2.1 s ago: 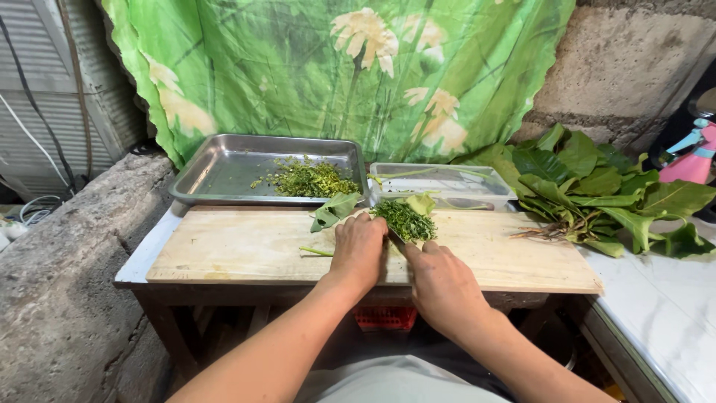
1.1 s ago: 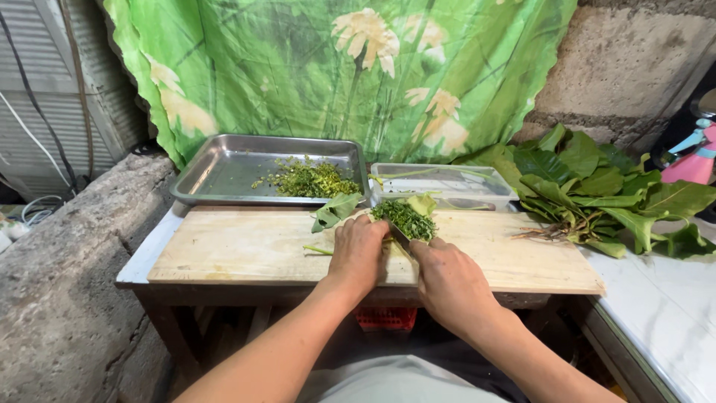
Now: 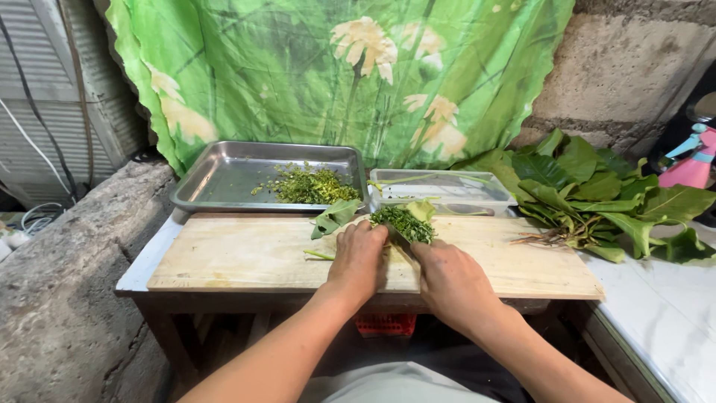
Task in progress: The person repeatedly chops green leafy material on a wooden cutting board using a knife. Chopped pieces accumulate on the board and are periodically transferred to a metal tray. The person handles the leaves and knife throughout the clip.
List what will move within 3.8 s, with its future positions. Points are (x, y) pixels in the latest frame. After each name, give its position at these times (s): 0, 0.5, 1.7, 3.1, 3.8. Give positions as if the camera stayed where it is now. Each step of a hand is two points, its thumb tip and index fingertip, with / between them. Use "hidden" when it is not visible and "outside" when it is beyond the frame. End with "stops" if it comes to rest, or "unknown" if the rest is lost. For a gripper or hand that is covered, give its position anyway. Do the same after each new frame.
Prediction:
right hand: (422, 267)/(416, 255) (418, 253)/(412, 244) (417, 256)/(410, 248) (417, 272)/(411, 260) (410, 253)/(403, 247)

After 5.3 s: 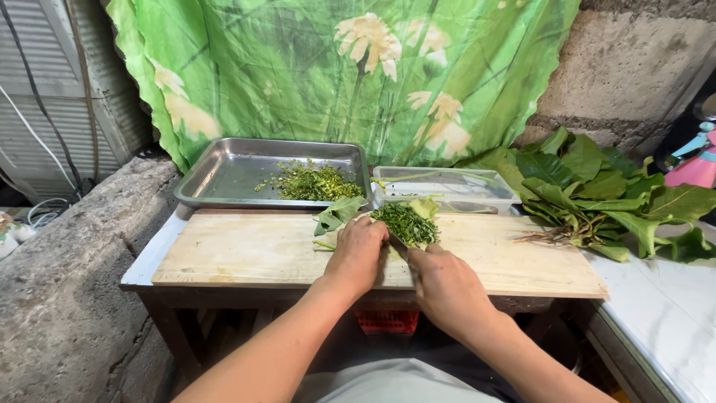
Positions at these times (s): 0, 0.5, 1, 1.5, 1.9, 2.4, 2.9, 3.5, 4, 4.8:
right hand: (419, 271)/(410, 259) (422, 265)/(417, 255) (414, 249)/(410, 243) (413, 255)/(406, 246) (420, 276)/(414, 265) (421, 275)/(414, 263) (426, 263)/(420, 247) (421, 261)/(416, 253) (422, 263)/(417, 249) (418, 265)/(412, 254)

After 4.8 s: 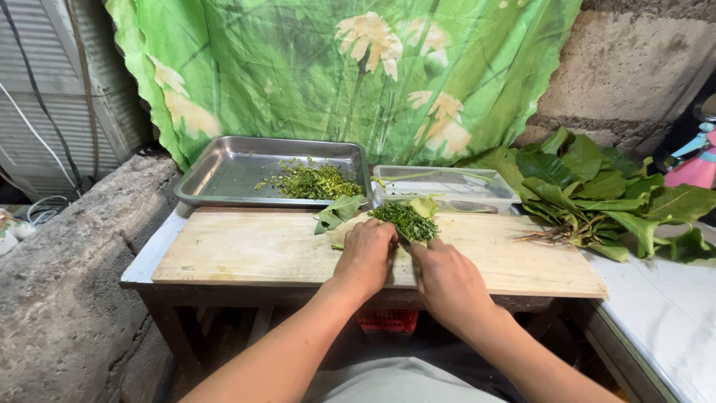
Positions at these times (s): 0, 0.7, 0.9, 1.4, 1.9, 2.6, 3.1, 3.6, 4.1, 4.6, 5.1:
right hand: (420, 264)/(414, 253) (413, 248)/(406, 239) (424, 265)/(418, 248) (423, 265)/(418, 252) (423, 257)/(418, 245) (424, 257)/(420, 246) (426, 250)/(418, 242) (420, 250)/(412, 242) (416, 256)/(404, 244) (414, 262)/(411, 253) (416, 268)/(412, 255)

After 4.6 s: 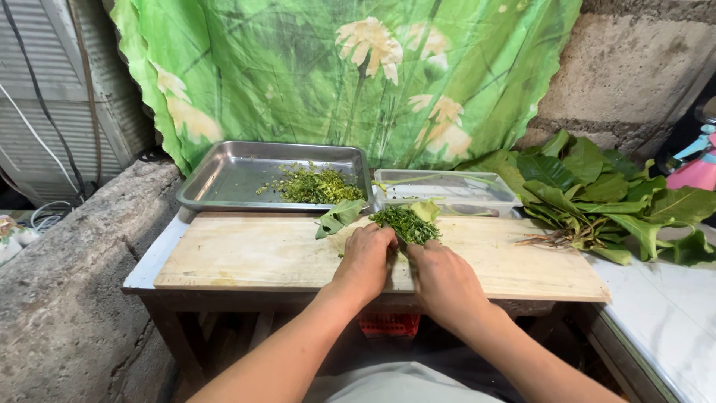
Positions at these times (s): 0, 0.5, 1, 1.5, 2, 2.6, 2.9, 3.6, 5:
kitchen knife: (401, 243) (401, 246) (406, 249) (404, 241) (400, 236) (407, 240) (403, 242) (400, 234) (399, 229)
right hand: (414, 264)/(411, 255) (417, 270)/(412, 257) (427, 277)/(420, 262) (424, 264)/(420, 252) (421, 263)/(417, 253) (427, 266)/(424, 249) (422, 269)/(418, 259) (419, 258)/(414, 250) (420, 252)/(414, 245)

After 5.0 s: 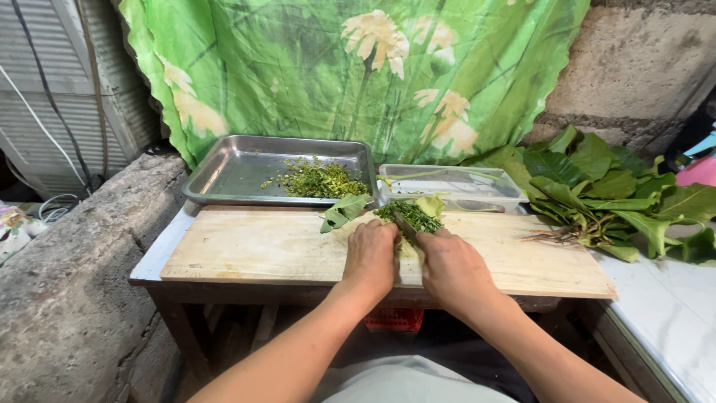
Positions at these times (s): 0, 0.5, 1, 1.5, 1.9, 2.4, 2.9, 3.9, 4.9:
kitchen knife: (404, 226) (403, 229) (406, 237) (410, 242) (406, 230) (404, 231) (408, 232) (406, 239) (406, 244)
right hand: (425, 250)/(419, 243) (422, 253)/(414, 245) (423, 260)/(416, 249) (436, 275)/(427, 260) (428, 257)/(423, 249) (430, 261)/(421, 249) (431, 260)/(423, 243) (430, 269)/(418, 249) (435, 279)/(416, 251)

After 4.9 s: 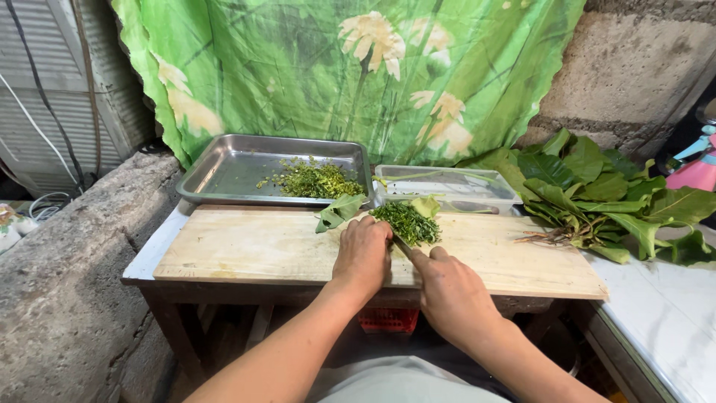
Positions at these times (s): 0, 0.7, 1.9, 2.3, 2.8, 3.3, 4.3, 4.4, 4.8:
right hand: (430, 279)/(411, 251) (421, 260)/(411, 250) (423, 276)/(411, 253) (431, 280)/(413, 253) (435, 281)/(421, 262) (435, 275)/(416, 256) (431, 259)/(418, 244) (428, 268)/(418, 251) (420, 275)/(409, 250)

